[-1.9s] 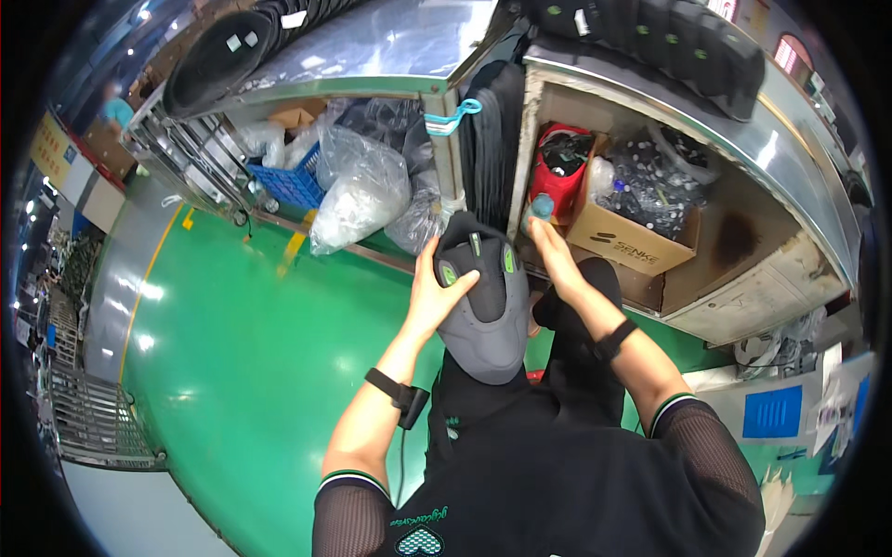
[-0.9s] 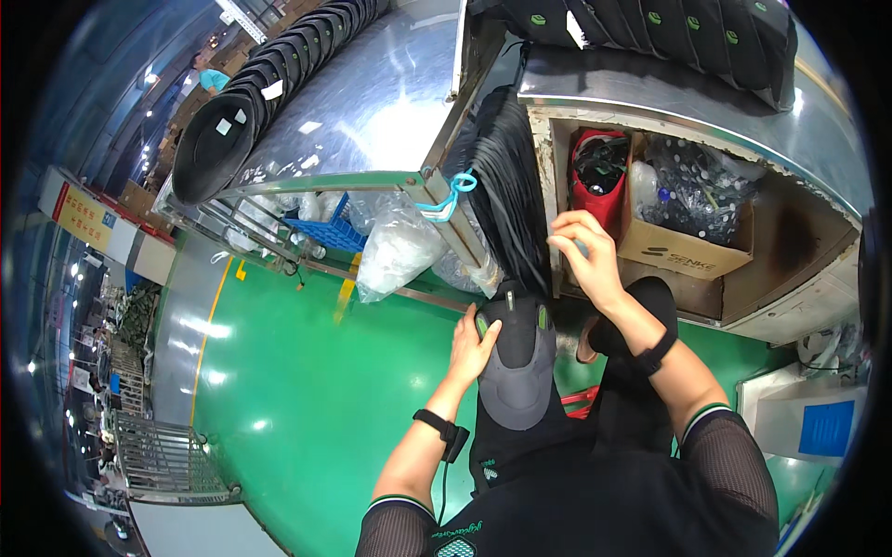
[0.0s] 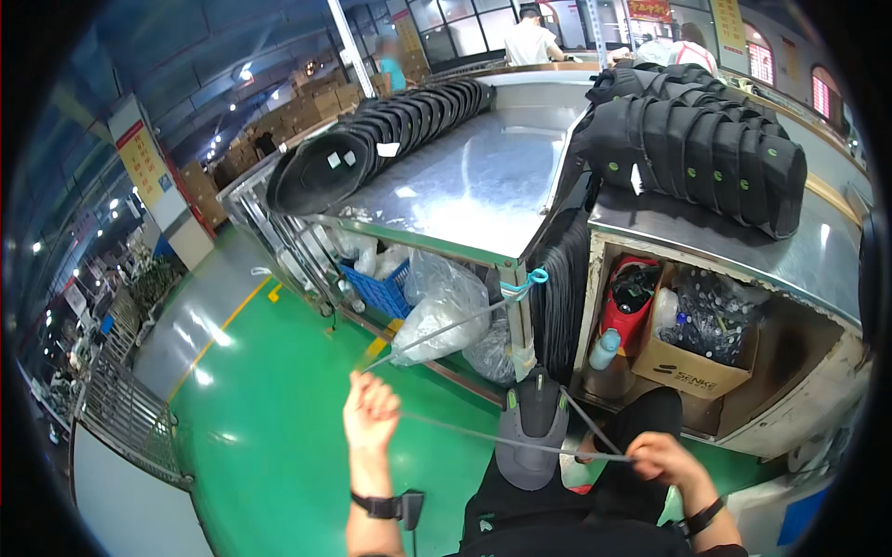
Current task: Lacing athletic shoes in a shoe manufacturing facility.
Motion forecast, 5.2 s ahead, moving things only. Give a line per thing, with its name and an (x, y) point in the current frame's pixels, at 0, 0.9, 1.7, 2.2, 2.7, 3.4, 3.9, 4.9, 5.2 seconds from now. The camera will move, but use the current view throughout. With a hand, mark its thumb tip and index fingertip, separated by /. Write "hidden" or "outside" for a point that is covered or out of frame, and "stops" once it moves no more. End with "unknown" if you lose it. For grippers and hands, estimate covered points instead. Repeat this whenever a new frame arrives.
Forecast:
gray shoelace: (495, 439) (522, 515) (439, 522) (470, 512) (493, 501) (480, 492) (532, 500) stops
left hand: (350, 372)/(359, 387) (311, 528)/(312, 528) (289, 507)/(298, 509) (413, 462)/(421, 456) (322, 479)/(328, 477) (374, 451)/(386, 458) (499, 446)/(497, 440) (516, 434)/(517, 426) (511, 446)/(521, 430)
right hand: (638, 455)/(630, 456) (782, 348)/(779, 343) (480, 417)/(477, 417) (456, 478)/(455, 480) (545, 472)/(553, 476) (524, 503)/(532, 510) (582, 427)/(577, 429) (561, 437)/(563, 431) (555, 442)/(552, 427)

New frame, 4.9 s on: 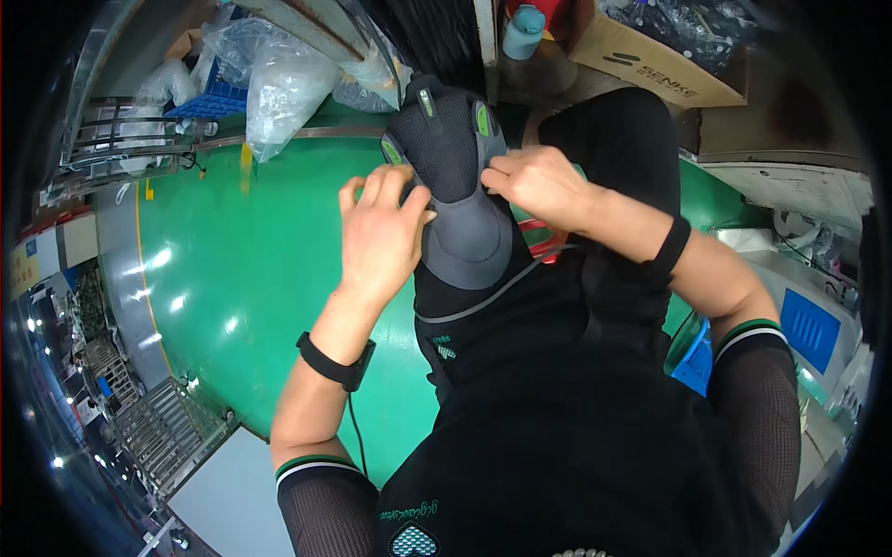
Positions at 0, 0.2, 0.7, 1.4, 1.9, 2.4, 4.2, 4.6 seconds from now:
gray and black shoe upper: (453, 184) (460, 198) (452, 177) (455, 185) (449, 191) (445, 189) (448, 199) (446, 202)
gray shoelace: (491, 299) (492, 301) (507, 282) (488, 295) (477, 306) (480, 301) hidden (437, 228)
left hand: (424, 212)/(422, 200) (427, 231)/(431, 203) (432, 196)/(425, 189) (445, 182)/(427, 174) (434, 169)/(419, 176) (416, 172)/(417, 180) (504, 314)/(503, 262) (200, 277)/(196, 258)
right hand: (500, 191)/(500, 182) (494, 203)/(480, 182) (489, 185)/(487, 166) (483, 144)/(481, 151) (457, 166)/(449, 164) (443, 178)/(432, 183) unknown

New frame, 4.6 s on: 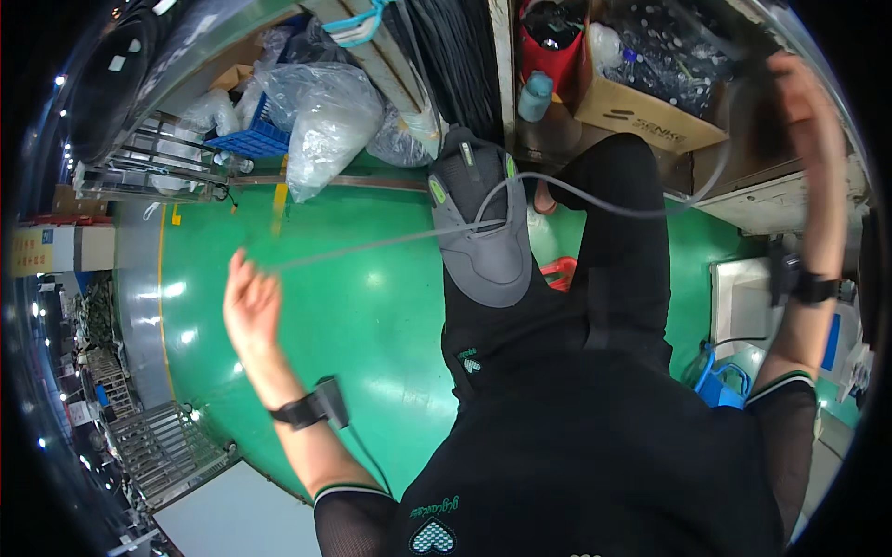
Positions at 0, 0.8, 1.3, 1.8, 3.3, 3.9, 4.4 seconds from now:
gray and black shoe upper: (479, 223) (473, 223) (481, 221) (478, 221) (484, 229) (467, 210) (480, 228)
gray shoelace: (481, 221) (473, 240) (466, 237) (479, 226) (481, 215) (468, 170) (480, 222)
left hand: (249, 272)/(247, 257) (219, 318)/(226, 320) (342, 281)/(339, 273) (446, 238)/(444, 242) (458, 213)/(457, 212) (496, 218)/(476, 181) (245, 287)/(252, 279)
right hand: (746, 87)/(730, 88) (512, 230)/(518, 234) (531, 195)/(527, 191) (519, 212)/(519, 209) (495, 202)/(503, 199) (493, 177)/(481, 184) (652, 121)/(641, 120)

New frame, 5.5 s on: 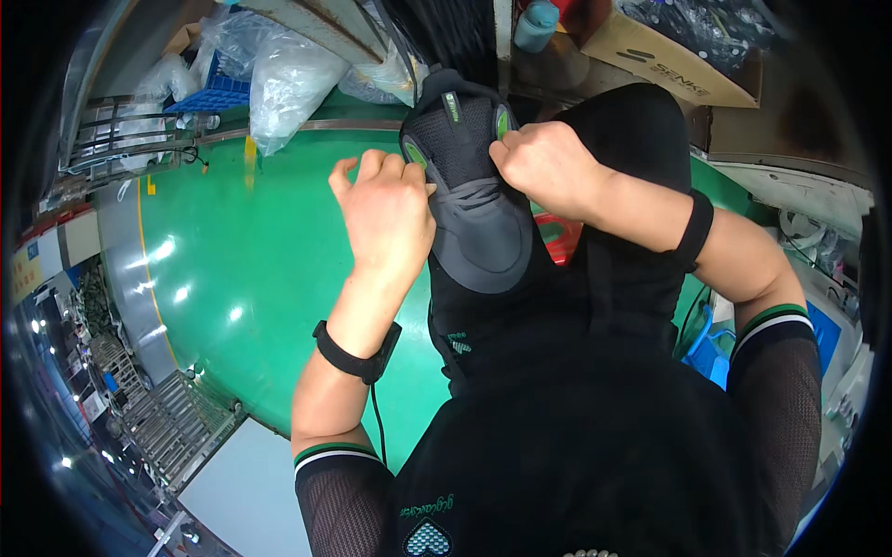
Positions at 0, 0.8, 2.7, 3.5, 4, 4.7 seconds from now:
gray and black shoe upper: (467, 188) (471, 190) (486, 183) (472, 182) stops
gray shoelace: (471, 194) (476, 193) (508, 181) (475, 182) (461, 169) (476, 176)
left hand: (427, 187)/(415, 188) (427, 193)/(418, 176) (475, 152)/(475, 139) (447, 183)/(442, 171) (404, 170)/(397, 171) (368, 151)/(382, 143)
right hand: (515, 170)/(516, 162) (524, 164)/(523, 150) (534, 159)/(531, 159) (479, 147)/(470, 114) (479, 120)/(490, 103) (483, 111)/(478, 121)

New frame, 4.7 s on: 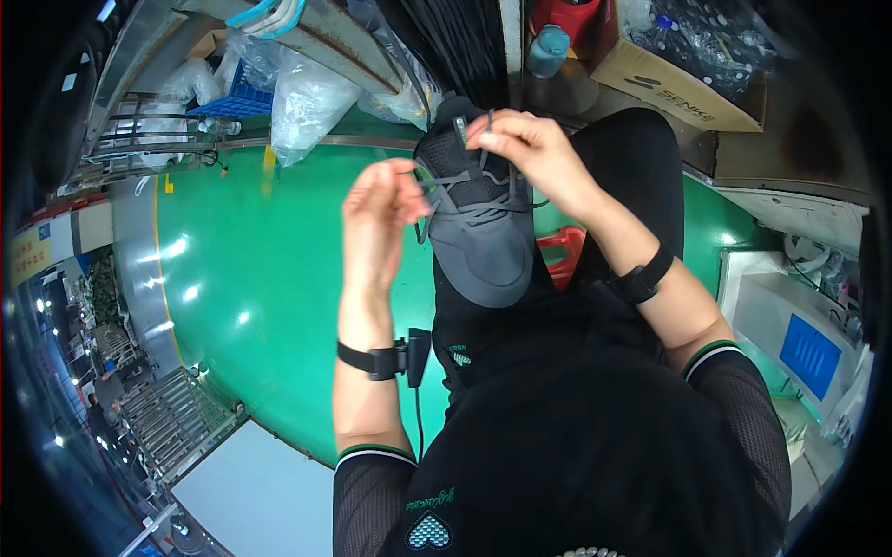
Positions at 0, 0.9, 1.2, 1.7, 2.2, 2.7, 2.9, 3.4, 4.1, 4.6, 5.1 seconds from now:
gray shoelace: (481, 199) (486, 203) (485, 204) (482, 206) (482, 205) (477, 202) (480, 205) (496, 189) (471, 209) stops
left hand: (383, 171)/(396, 165) (465, 235)/(461, 227) (467, 246)/(459, 239) (456, 227)/(442, 213) (386, 233)/(392, 225) (314, 225)/(309, 207) (450, 216)/(453, 201) (437, 224)/(454, 206) (275, 263)/(277, 260) (429, 193)/(423, 197) (433, 193)/(435, 170)
right hand: (488, 139)/(485, 148) (521, 235)/(524, 225) (524, 251)/(534, 247) (514, 197)/(513, 185) (521, 197)/(517, 190) (547, 195)/(540, 178) (554, 191)/(543, 178) (757, 152)/(744, 144) (528, 155)/(519, 149) (530, 167)/(525, 165) (518, 171)/(519, 166)

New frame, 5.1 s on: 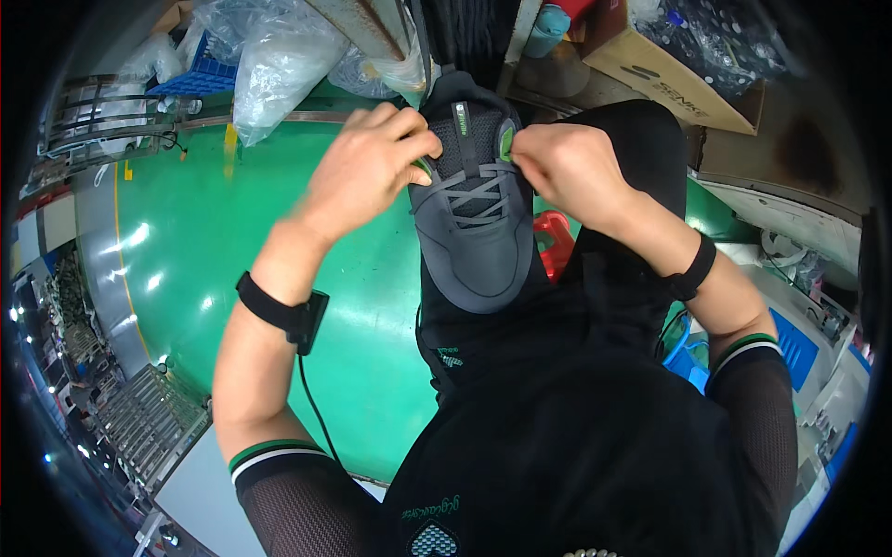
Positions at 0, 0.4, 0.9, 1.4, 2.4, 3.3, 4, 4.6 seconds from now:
gray shoelace: (474, 195) (473, 193) (477, 195) (476, 191) (468, 209) (530, 134) (500, 182) (479, 173)
left hand: (425, 180)/(429, 155) (411, 178)/(418, 160) (428, 177)/(426, 167) (454, 124)/(457, 132) (415, 182)/(419, 175) (486, 162)/(483, 154) (492, 165)/(494, 157) (242, 231)/(246, 221)
right hand: (523, 159)/(523, 154) (519, 147)/(506, 127) (527, 152)/(526, 139) (478, 124)/(481, 130) (473, 194)/(459, 184) (595, 106)/(575, 108) (515, 135)/(518, 133) (622, 117)/(609, 120)

